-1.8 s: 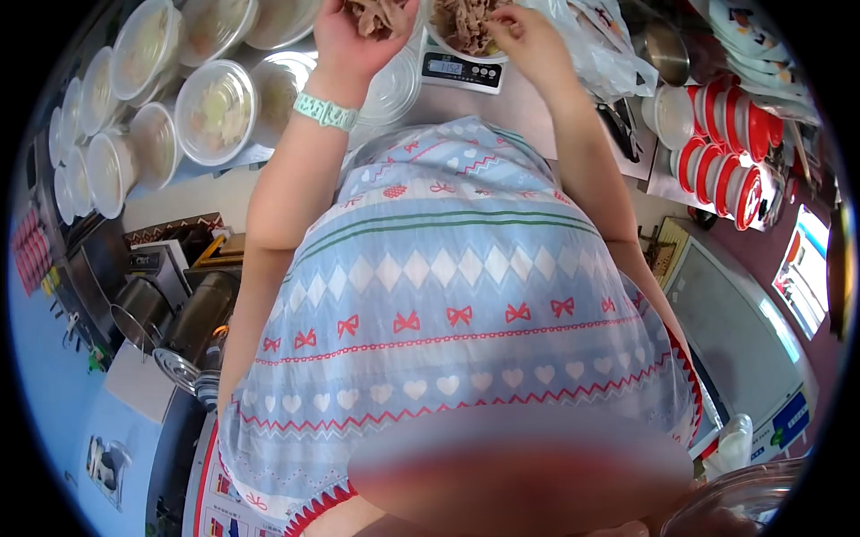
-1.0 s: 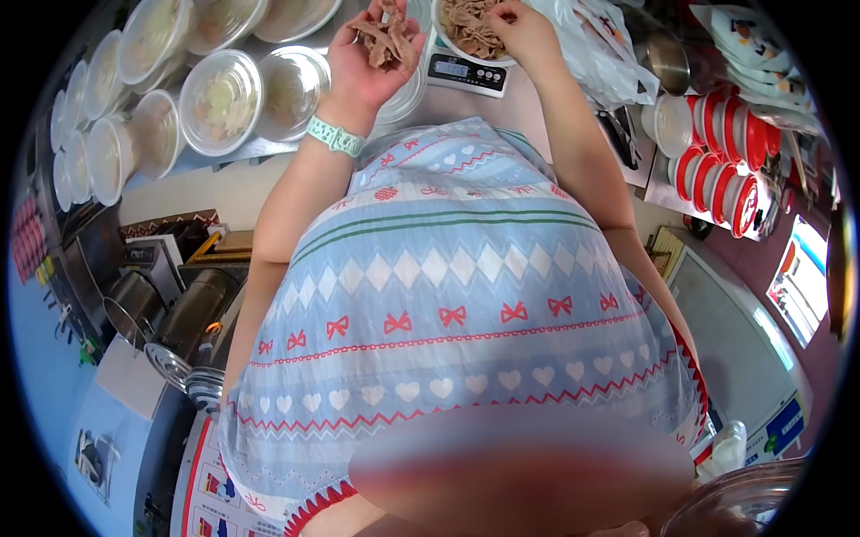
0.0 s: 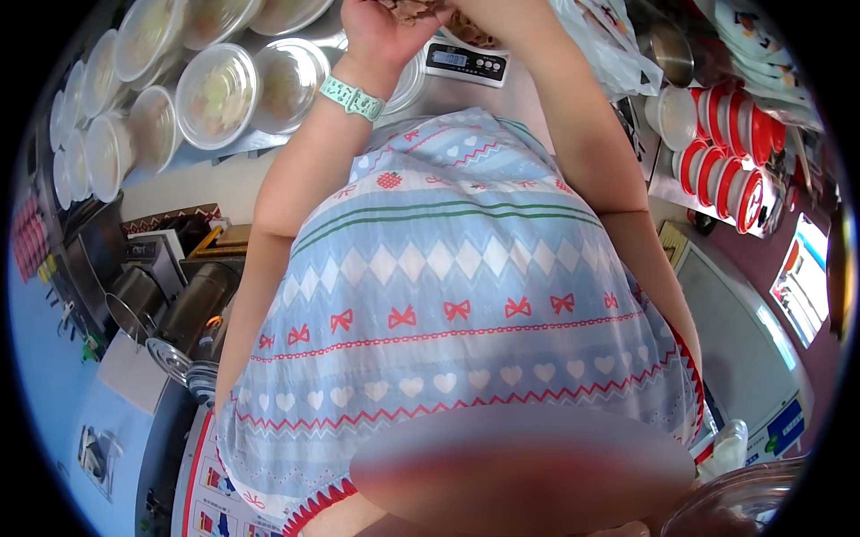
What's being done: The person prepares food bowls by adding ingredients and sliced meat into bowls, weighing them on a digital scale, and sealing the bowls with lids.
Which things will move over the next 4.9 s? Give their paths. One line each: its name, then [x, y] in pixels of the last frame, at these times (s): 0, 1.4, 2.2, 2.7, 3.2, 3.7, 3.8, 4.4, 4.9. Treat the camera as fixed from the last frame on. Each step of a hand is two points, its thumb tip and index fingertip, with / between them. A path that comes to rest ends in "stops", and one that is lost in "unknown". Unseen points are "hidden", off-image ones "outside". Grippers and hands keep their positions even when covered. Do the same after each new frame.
handful of sliced meat: [414, 8] [351, 35] [325, 43] [214, 108] [201, 106] [257, 91] [245, 99] [230, 78] [252, 55]
left hand: outside [322, 25]/[332, 6] [303, 39]/[311, 20] [189, 98]/[187, 80] [182, 97]/[184, 77] [231, 79]/[240, 58] [218, 88]/[225, 68] [205, 64]/[218, 43] [233, 36]/[247, 18]
right hand: outside [510, 18]/[520, 2] outside unknown

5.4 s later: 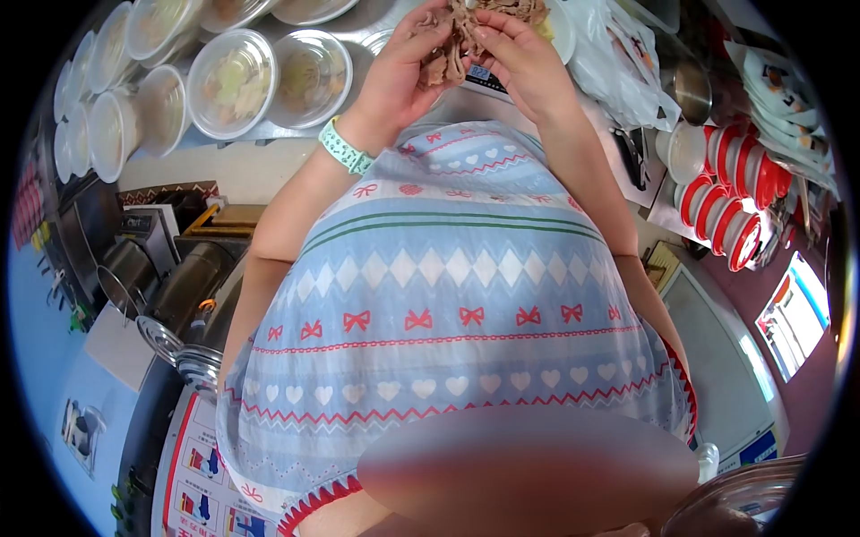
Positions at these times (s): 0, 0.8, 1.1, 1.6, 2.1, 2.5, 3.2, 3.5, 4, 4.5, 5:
handful of sliced meat: [453, 44] [462, 46] [482, 43] [466, 40] [397, 49] [378, 60] [234, 63] [158, 83] hidden hidden hidden
left hand: [438, 23]/[451, 5] [470, 32]/[482, 22] [485, 28]/[492, 32] [471, 8]/[482, 16] [388, 29]/[399, 27] [359, 42]/[381, 33] [381, 91]/[378, 54] [107, 76]/[142, 45] unknown
right hand: [482, 29]/[470, 19] [490, 35]/[480, 29] [510, 30]/[497, 25] [553, 33]/[547, 31] [595, 34]/[584, 21] [653, 52]/[640, 38] [579, 43]/[580, 33] [559, 49]/[554, 32] [546, 87]/[543, 69] [566, 136]/[571, 123] [562, 68]/[572, 62]

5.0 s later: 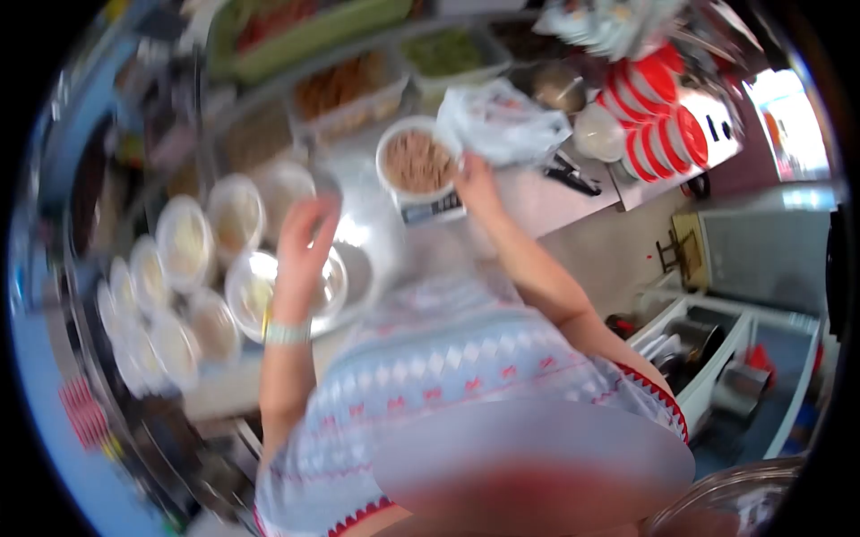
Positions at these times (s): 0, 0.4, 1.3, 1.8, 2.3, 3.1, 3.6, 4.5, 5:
white plastic bowl of sliced meat: [418, 160] [418, 160] [418, 160] [418, 160] [418, 160] [419, 165] [439, 307] [414, 440] [416, 445]
left hand: [330, 221]/[330, 204] [394, 161]/[393, 148] [398, 153]/[403, 132] [405, 173]/[412, 156] [421, 190]/[416, 181] [388, 231]/[390, 225] [442, 347]/[436, 339] [429, 431]/[428, 431] [429, 434]/[428, 433]
right hand: [453, 172]/[457, 161] [418, 146]/[411, 133] [438, 139]/[429, 135] [444, 143]/[429, 140] [453, 160]/[437, 155] [452, 163]/[448, 166] [455, 263]/[452, 267] [394, 450]/[403, 446] [405, 454]/[409, 454]

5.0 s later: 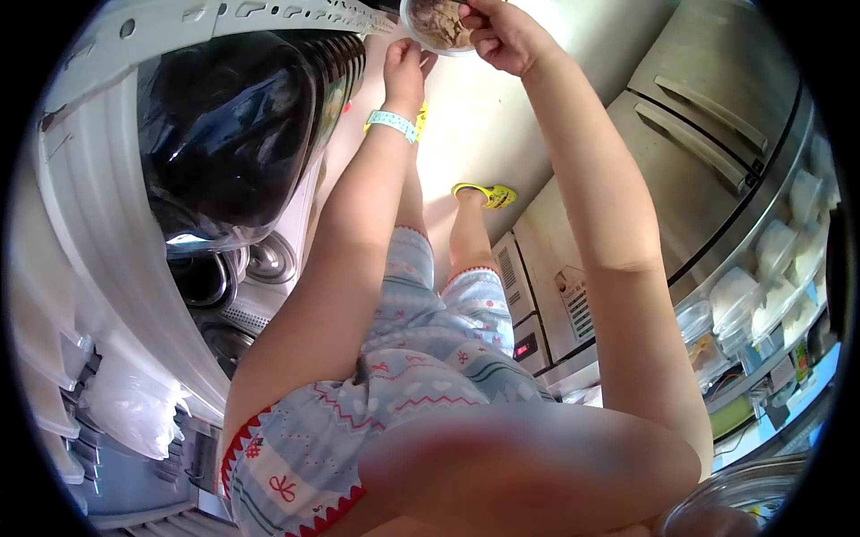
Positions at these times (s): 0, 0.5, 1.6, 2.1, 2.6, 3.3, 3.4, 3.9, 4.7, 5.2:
left hand: [416, 44]/[416, 40] [407, 39]/[408, 36] [405, 100]/[408, 95] [405, 104]/[408, 101] [403, 95]/[404, 95] [402, 100]/[404, 99] [402, 100]/[401, 98] [393, 96]/[395, 94] [402, 80]/[402, 77] [404, 43]/[405, 41]
right hand: outside/[463, 4] [494, 68]/[485, 69] [479, 54]/[476, 55] [495, 24]/[492, 27] [508, 78]/[502, 80] [466, 76]/[460, 74] [457, 69]/[452, 68] [446, 56]/[447, 55] [478, 51]/[476, 52] [480, 8]/[467, 22]

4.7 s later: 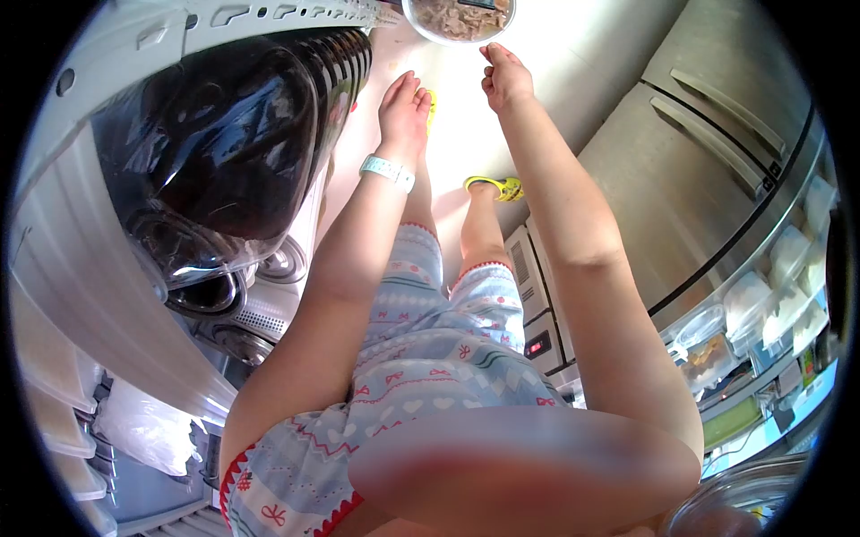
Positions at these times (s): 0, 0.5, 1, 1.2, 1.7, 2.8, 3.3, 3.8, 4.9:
white plastic bowl of sliced meat: [458, 11] [458, 11] [458, 11] [461, 7] [467, 15] [658, 378] [618, 399] [611, 390] [611, 390]
left hand: [411, 77]/[411, 73] [412, 38]/[413, 35] [411, 26]/[412, 22] [409, 19]/[407, 13] [412, 14]/[408, 10] [673, 359]/[670, 349] [636, 390]/[634, 386] [640, 400]/[641, 394] [800, 417]/[799, 418]
right hand: [491, 45]/[489, 47] [494, 1]/[480, 15] outside [533, 6]/[526, 9] [512, 11]/[512, 10] [637, 384]/[638, 375] [600, 409]/[601, 402] [591, 414]/[592, 405] [610, 439]/[608, 436]

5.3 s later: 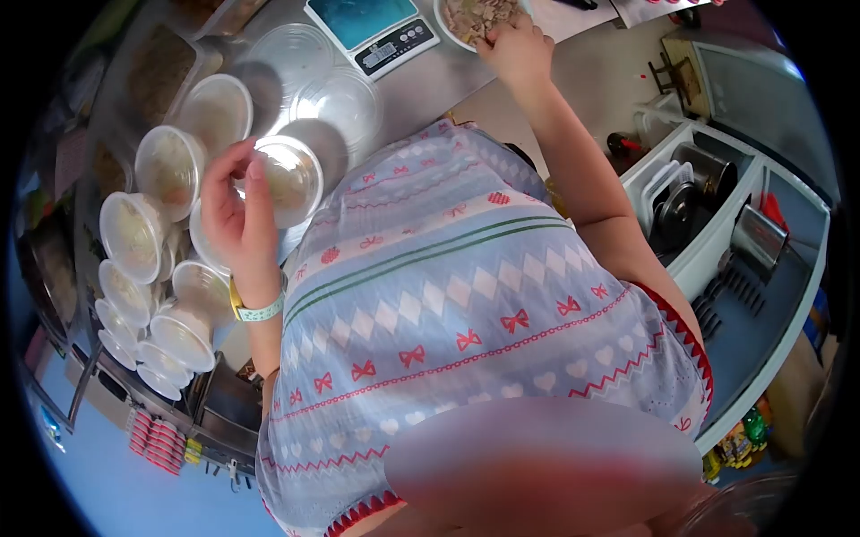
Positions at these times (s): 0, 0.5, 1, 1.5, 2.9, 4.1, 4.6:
left hand: [250, 168]/[243, 144] [276, 131]/[274, 106] [285, 134]/[279, 111] [296, 125]/[293, 106] [307, 132]/[303, 111] [275, 145]/[275, 123] [237, 175]/[236, 154]
right hand: [485, 42]/[496, 38] [487, 37]/[494, 32] [494, 2]/[499, 3] [497, 33]/[502, 29] [510, 37]/[501, 29] [503, 25]/[493, 15] [485, 26]/[471, 9]

